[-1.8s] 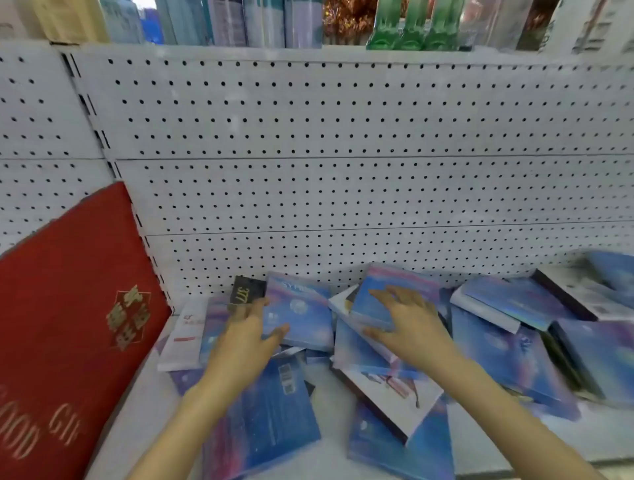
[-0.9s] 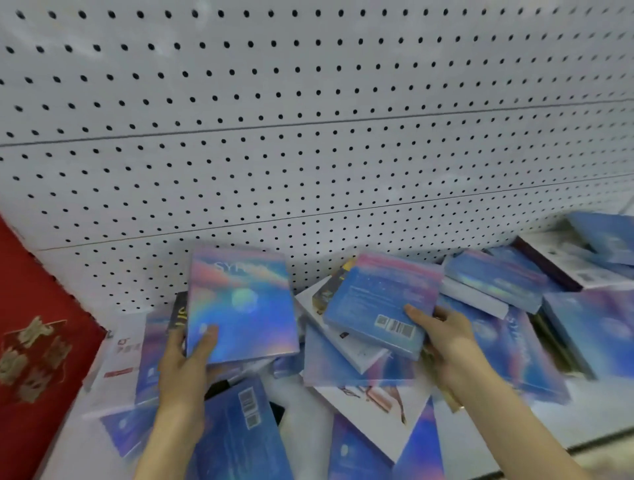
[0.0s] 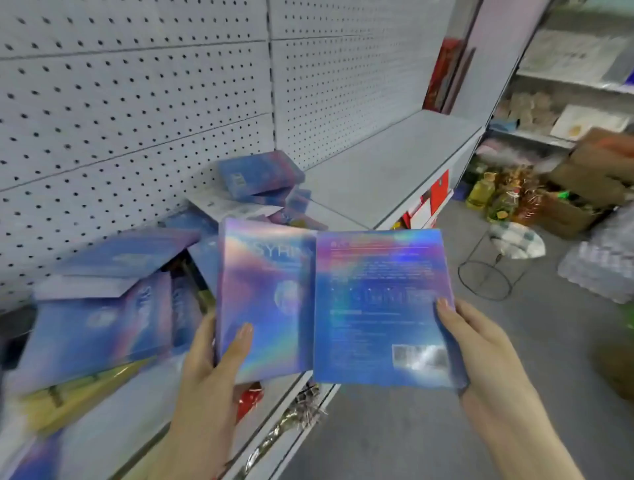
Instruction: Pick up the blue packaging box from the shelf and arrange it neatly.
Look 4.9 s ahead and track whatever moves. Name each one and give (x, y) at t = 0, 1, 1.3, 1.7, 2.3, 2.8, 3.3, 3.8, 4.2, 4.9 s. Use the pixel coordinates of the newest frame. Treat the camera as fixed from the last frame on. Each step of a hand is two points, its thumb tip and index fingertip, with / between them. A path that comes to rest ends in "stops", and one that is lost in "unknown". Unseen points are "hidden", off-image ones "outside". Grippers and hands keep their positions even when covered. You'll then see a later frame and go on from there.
blue holographic SYRINX box: (269, 300) (516, 116) (516, 106) (496, 92) (434, 102) (416, 100) (411, 100) (412, 100) (412, 100) hidden
blue holographic SYRINX box: (384, 308) (527, 148) (526, 134) (493, 133) (452, 106) (412, 112) (408, 111) (406, 111) (406, 111) hidden
left hand: (271, 337)/(252, 308) (533, 128)/(514, 129) (534, 124)/(523, 118) (495, 113)/(495, 108) (429, 111)/(423, 113) (414, 112)/(405, 116) (402, 118)/(405, 114) (413, 113)/(403, 114) (459, 140)/(452, 138) (484, 250)/(472, 253)
right hand: (432, 303)/(415, 302) (539, 144)/(533, 131) (534, 135)/(534, 116) (508, 118)/(507, 105) (467, 102)/(459, 105) (427, 108)/(424, 104) (424, 107)/(423, 100) (433, 104)/(433, 100) (458, 130)/(448, 121) (461, 231)/(439, 230)

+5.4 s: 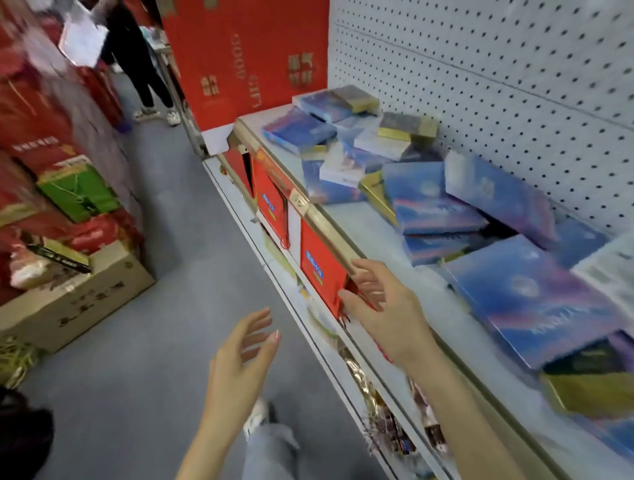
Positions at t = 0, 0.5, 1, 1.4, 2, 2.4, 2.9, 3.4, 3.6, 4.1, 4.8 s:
blue holographic SYRINX box: (298, 131) (298, 131) (298, 131) (289, 122) (272, 93) (287, 93) (298, 105) (307, 112) (305, 111) (257, 117) (316, 282)
black and gold 377 box: (407, 129) (407, 129) (407, 129) (407, 129) (407, 129) (407, 129) (407, 129) (407, 129) (415, 136) (271, 150) (263, 320)
left hand: (278, 334)/(277, 314) (240, 153)/(243, 139) (266, 119)/(268, 114) (275, 102)/(281, 104) (261, 54)/(282, 73) (270, 83)/(280, 89) (283, 70)/(295, 83) (290, 107)/(300, 104) (287, 103)/(299, 104) (237, 107)/(260, 121) (262, 310)/(316, 295)
right hand: (339, 293)/(348, 262) (289, 150)/(299, 136) (299, 138)/(314, 134) (294, 134)/(306, 132) (282, 88)/(282, 112) (277, 107)/(296, 95) (315, 116)/(324, 120) (408, 115)/(433, 123) (417, 126)/(455, 141) (289, 148)/(296, 145) (257, 362)/(287, 370)

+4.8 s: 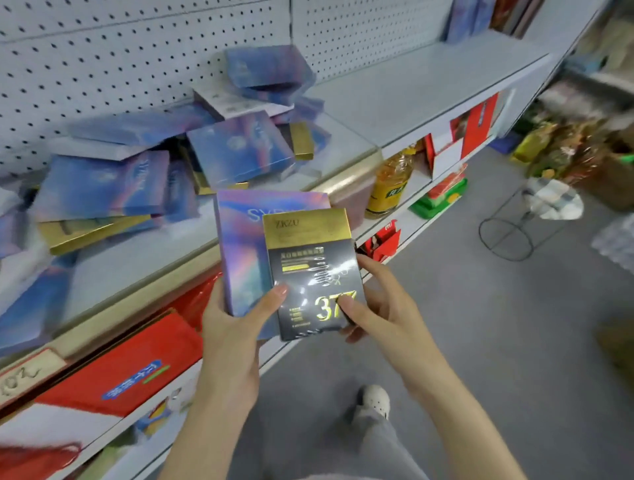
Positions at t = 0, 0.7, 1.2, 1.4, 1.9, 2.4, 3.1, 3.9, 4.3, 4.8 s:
blue holographic SYRINX box: (253, 252) (412, 77) (378, 37) (375, 39) (397, 38) (418, 24) (502, 5) outside outside hidden
black and gold 377 box: (314, 272) (440, 95) (366, 48) (336, 56) stops
left hand: (294, 294)/(263, 260) (393, 105)/(373, 108) (351, 78)/(346, 79) (353, 82)/(343, 85) (371, 86)/(368, 82) (383, 69)/(383, 67) (474, 38)/(475, 32) (461, 28)/(452, 30) (508, 67)/(496, 66) (542, 174)/(528, 170)
right hand: (338, 296)/(347, 254) (450, 103)/(448, 94) (371, 62)/(369, 53) (342, 68)/(339, 58) (335, 68)/(334, 69) (398, 46)/(387, 58) (491, 37)/(493, 27) (470, 29)/(472, 31) (511, 51)/(501, 43) (539, 152)/(529, 136)

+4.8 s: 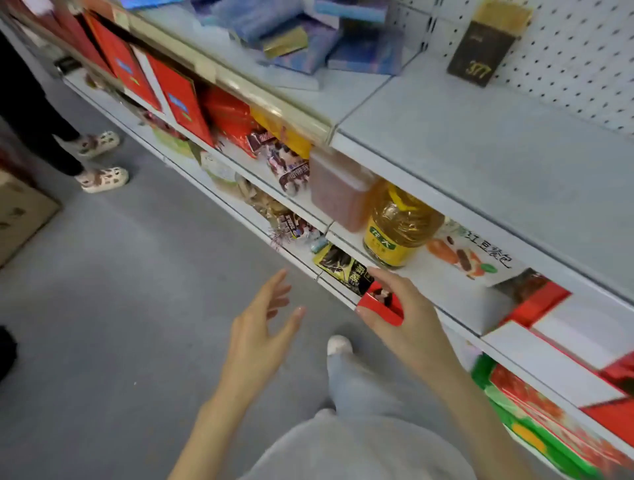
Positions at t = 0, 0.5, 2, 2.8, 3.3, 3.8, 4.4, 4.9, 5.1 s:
white box with red corner label: hidden outside outside outside outside outside outside (340, 26) (418, 41)
blue holographic SYRINX box: hidden hidden outside outside outside outside (127, 92) (367, 150) (445, 163)
left hand: (305, 308)/(292, 268) (160, 123)/(158, 103) outside outside outside outside (134, 45)/(153, 32) (351, 83)/(357, 82) (425, 99)/(423, 97)
right hand: (354, 307)/(364, 267) (196, 109)/(191, 87) outside outside outside outside (129, 53)/(152, 50) (357, 170)/(386, 205) (430, 184)/(440, 187)

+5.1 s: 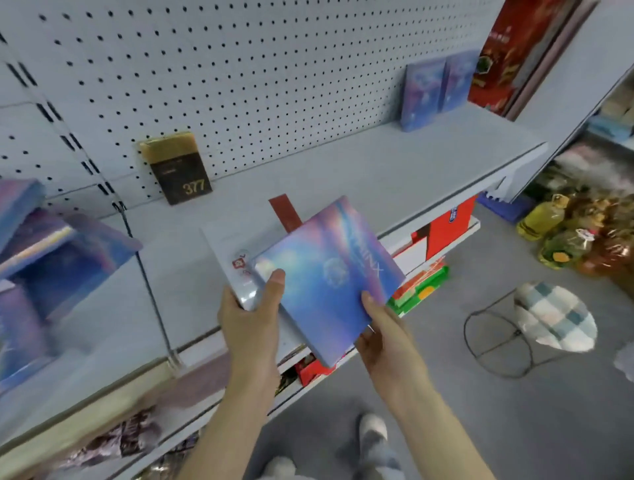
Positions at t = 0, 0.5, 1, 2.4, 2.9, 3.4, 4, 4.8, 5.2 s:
white box with red corner label: (248, 252) (297, 244) (241, 171) (271, 138) (281, 134) (277, 136) (264, 148) stops
blue holographic SYRINX box: (330, 278) (375, 185) (327, 157) (337, 141) (352, 137) (354, 133) (430, 105) (493, 67) (494, 61)
left hand: (278, 267)/(262, 264) (301, 231)/(283, 236) (253, 178)/(236, 175) (269, 143)/(257, 139) (280, 138)/(272, 135) (280, 139)/(263, 140) (402, 137)/(392, 138) (462, 94)/(456, 92) (469, 92)/(459, 76)
right hand: (358, 303)/(348, 292) (391, 193)/(381, 183) (340, 159)/(341, 158) (351, 145)/(349, 143) (368, 137)/(365, 143) (368, 138)/(363, 145) (427, 128)/(424, 123) (480, 92)/(479, 85) (475, 89)/(474, 83)

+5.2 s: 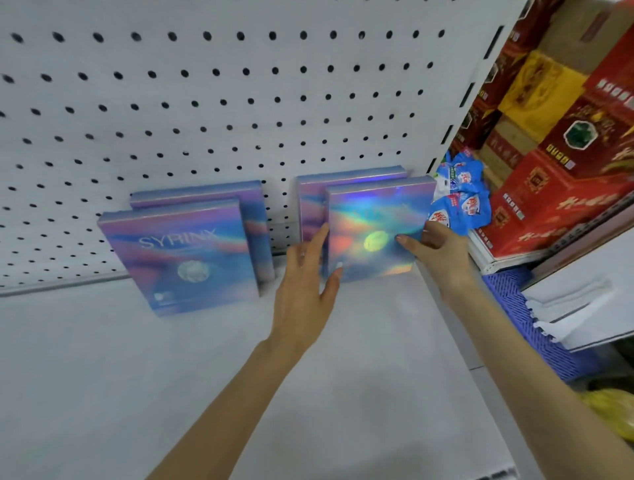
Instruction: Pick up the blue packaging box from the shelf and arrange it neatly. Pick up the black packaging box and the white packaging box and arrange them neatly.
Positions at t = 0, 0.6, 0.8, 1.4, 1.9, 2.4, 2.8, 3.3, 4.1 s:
blue holographic SYRINX box: (378, 231) (251, 348) hidden hidden hidden hidden hidden hidden hidden
left hand: (340, 266)/(323, 225) outside outside unknown
right hand: (400, 241)/(405, 228) outside outside unknown

